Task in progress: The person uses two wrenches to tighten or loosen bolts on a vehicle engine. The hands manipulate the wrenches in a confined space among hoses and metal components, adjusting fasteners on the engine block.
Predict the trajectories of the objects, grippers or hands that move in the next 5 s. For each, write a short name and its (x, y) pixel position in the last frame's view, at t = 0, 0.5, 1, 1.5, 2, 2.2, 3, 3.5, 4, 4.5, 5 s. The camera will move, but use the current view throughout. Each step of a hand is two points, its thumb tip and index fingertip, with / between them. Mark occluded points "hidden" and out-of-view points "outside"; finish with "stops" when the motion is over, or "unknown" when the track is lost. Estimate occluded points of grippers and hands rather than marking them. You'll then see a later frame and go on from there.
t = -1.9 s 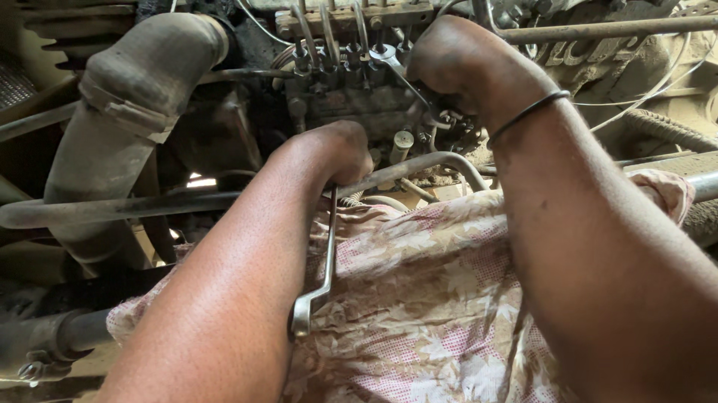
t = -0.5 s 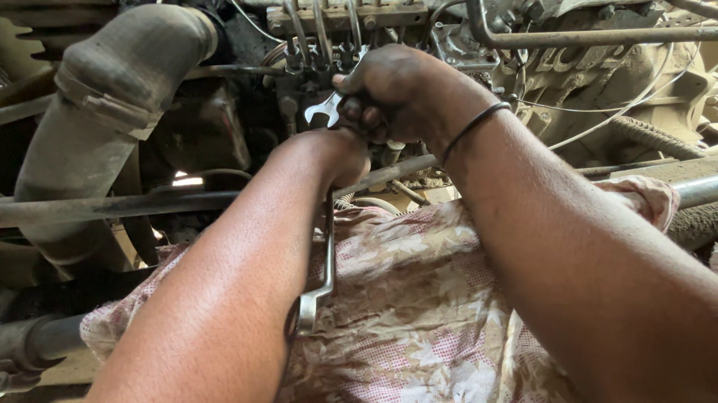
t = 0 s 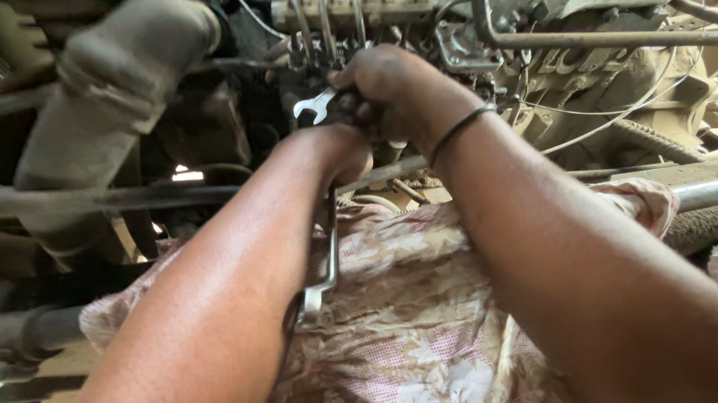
short silver open-ended wrench: (335, 90) (339, 84) (332, 77) (393, 83) (425, 85) (424, 87) (419, 86) (418, 85) (414, 86) (408, 87) (403, 77)
long offset ring wrench: (333, 224) (330, 222) (330, 226) (327, 222) (329, 220) (329, 220) (331, 223) (335, 222) (341, 216) (359, 199) (439, 158)
left hand: (363, 166)/(359, 168) (361, 168)/(356, 169) (360, 167)/(355, 169) (361, 165)/(356, 167) (362, 164)/(356, 168) (363, 164)/(358, 169) (360, 169)/(357, 170) (355, 171)/(357, 173) (371, 141)/(373, 151) (397, 90)/(402, 104) (429, 63)/(431, 86)
right hand: (336, 72)/(338, 88) (343, 72)/(341, 92) (341, 64)/(338, 87) (381, 63)/(379, 78) (420, 70)/(429, 78) (417, 71)/(427, 75) (398, 58)/(419, 63) (395, 57)/(416, 74) (408, 68)/(412, 77) (401, 50)/(398, 62) (404, 32)/(396, 61)

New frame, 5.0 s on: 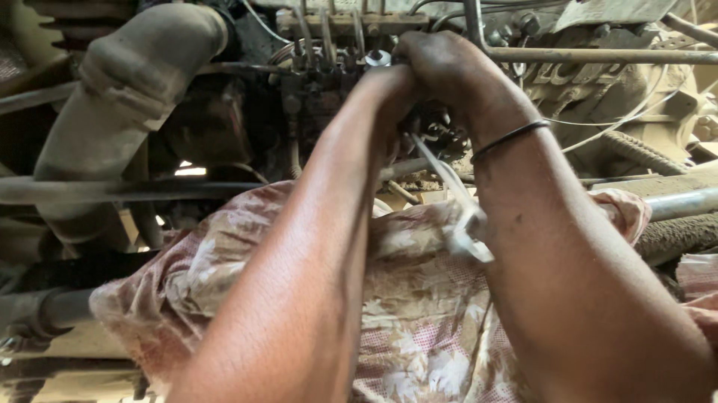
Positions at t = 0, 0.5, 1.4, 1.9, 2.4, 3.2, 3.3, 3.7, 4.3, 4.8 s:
short silver open-ended wrench: (404, 87) (421, 89) (420, 93) (421, 90) (423, 92) (424, 92) (423, 92) (421, 98) (407, 95) (395, 100)
long offset ring wrench: (435, 166) (442, 180) (552, 61) (578, 136) (557, 135) (575, 128) (576, 134) (565, 151) (544, 173) (515, 197)
left hand: (429, 75)/(430, 96) (417, 71)/(426, 91) (421, 84)/(435, 89) (422, 85)/(437, 91) (425, 83)/(439, 91) (426, 83)/(441, 90) (426, 85)/(442, 91) (422, 85)/(439, 89) (406, 82)/(424, 82) (407, 80)/(412, 88)
right hand: (406, 45)/(398, 72) (421, 59)/(434, 63) (526, 68)/(508, 60) (481, 131)/(533, 153) (473, 131)/(518, 132) (477, 132)/(516, 125) (476, 136)/(514, 132) (479, 147)/(512, 131) (527, 183)/(523, 157) (510, 199)/(503, 194)

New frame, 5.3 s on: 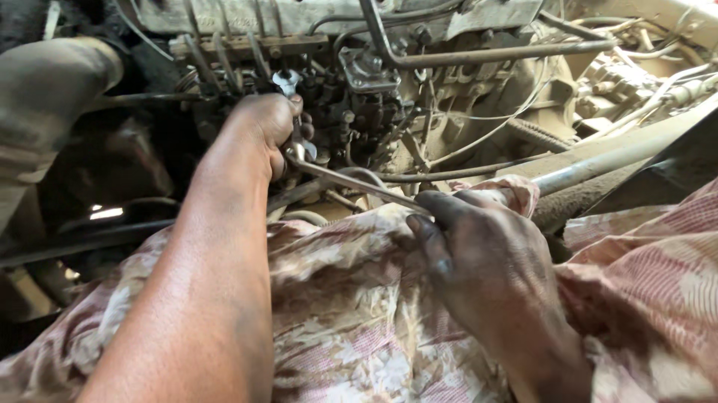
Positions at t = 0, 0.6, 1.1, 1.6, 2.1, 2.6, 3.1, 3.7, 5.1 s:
short silver open-ended wrench: (296, 116) (292, 120) (296, 124) (290, 123) (295, 122) (296, 124) (287, 123) (288, 125) (260, 119)
long offset ring wrench: (398, 199) (393, 203) (387, 203) (382, 205) (393, 214) (403, 203) (391, 208) (365, 227) (248, 238)
left hand: (291, 101)/(303, 109) (285, 107)/(300, 110) (273, 106)/(289, 113) (294, 135)/(298, 159) (309, 139)/(318, 149) (306, 137)/(315, 150) (311, 131)/(313, 146) (298, 135)/(301, 150) (269, 126)/(261, 140)
right hand: (420, 229)/(423, 212) (410, 217)/(415, 193) (419, 215)/(424, 227) (399, 207)/(413, 226) (420, 193)/(401, 180) (423, 214)/(422, 212) (398, 209)/(376, 194) (376, 246)/(347, 208) (252, 257)/(238, 221)

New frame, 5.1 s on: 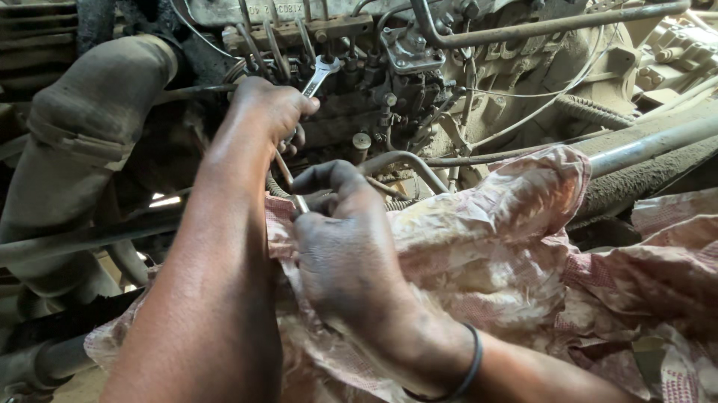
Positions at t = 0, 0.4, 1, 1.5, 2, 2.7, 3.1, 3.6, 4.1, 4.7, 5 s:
short silver open-ended wrench: (305, 96) (304, 97) (313, 89) (337, 92) (320, 94) (346, 100) (348, 99) (369, 92) stops
long offset ring wrench: (301, 205) (284, 204) (279, 193) (283, 193) (349, 214) (461, 154) (472, 129) (482, 107) (477, 110) (474, 114) (478, 121)
left hand: (313, 104)/(306, 117) (295, 156)/(286, 167) (292, 184)/(283, 192) (313, 113)/(308, 117) (315, 97)/(323, 117) (354, 92)/(359, 103) (356, 91)/(352, 99) (383, 103)/(373, 105) (390, 102)/(381, 103) (383, 98)/(381, 102) (376, 99)/(372, 101)
right hand: (305, 222)/(292, 188) (274, 211)/(265, 186) (263, 198)/(261, 177) (263, 201)/(261, 174) (354, 216)/(327, 181) (466, 154)/(467, 154) (495, 134)/(483, 136) (506, 127)/(500, 124) (503, 130)/(492, 130) (499, 125)/(490, 125) (496, 128)/(485, 132)

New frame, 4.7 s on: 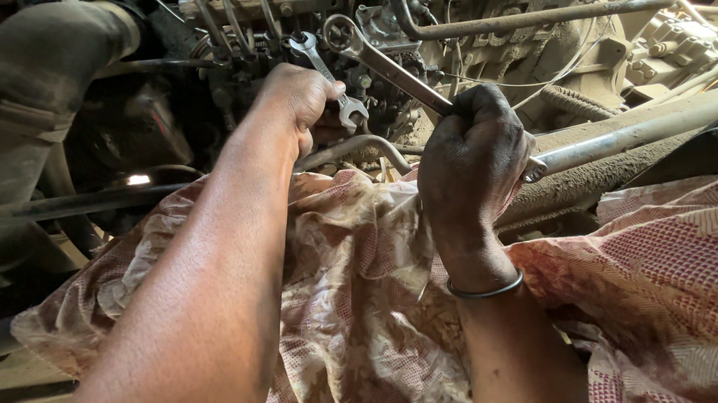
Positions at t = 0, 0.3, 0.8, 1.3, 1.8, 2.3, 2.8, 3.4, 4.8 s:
long offset ring wrench: (435, 101) (440, 109) (470, 132) (456, 112) (456, 133) (471, 132) (457, 140) (459, 147) (424, 176)
left hand: (347, 81)/(347, 85) (340, 83)/(337, 84) (335, 77)/(327, 82) (334, 80)/(325, 87) (335, 79)/(329, 88) (336, 82)/(334, 96) (332, 78)/(344, 76) (333, 79)/(338, 79) (328, 80)/(336, 89)
right hand: (461, 113)/(452, 113) (459, 117)/(447, 121) (412, 135)/(446, 142) (411, 120)/(437, 102) (415, 136)/(444, 123) (463, 140)/(484, 128) (455, 143)/(476, 139) (472, 149)/(489, 160) (447, 203)/(457, 228)

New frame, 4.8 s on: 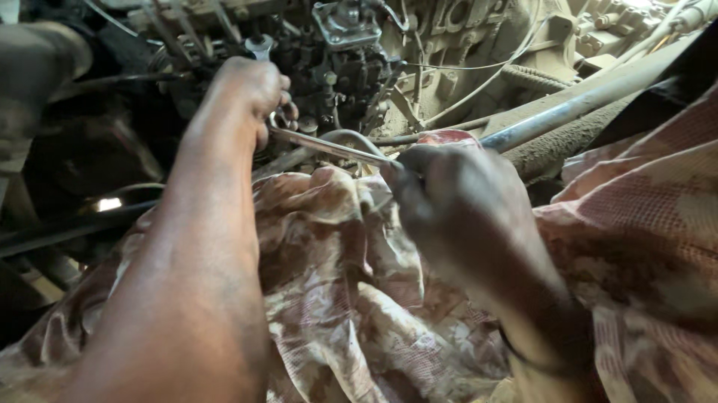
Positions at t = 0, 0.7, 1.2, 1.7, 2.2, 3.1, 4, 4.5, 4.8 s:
short silver open-ended wrench: (270, 86) (270, 88) (266, 90) (261, 90) (252, 87) (242, 86) (230, 85) stops
long offset ring wrench: (379, 161) (373, 163) (350, 176) (324, 180) (297, 196) (232, 193) (241, 185) (258, 188) (261, 187)
left hand: (282, 82)/(292, 90) (283, 94)/(281, 99) (286, 86)/(284, 92) (284, 85)/(279, 93) (282, 77)/(273, 90) (263, 87)/(243, 103) (231, 80)/(243, 98) (228, 83)/(237, 104) (226, 87)/(235, 107)
right hand: (403, 184)/(418, 206) (380, 175)/(351, 148) (352, 189)/(333, 164) (330, 173)/(311, 142) (309, 174)/(283, 160) (236, 197)/(208, 188) (223, 196)/(206, 160) (244, 186)/(223, 173) (248, 184)/(222, 169)

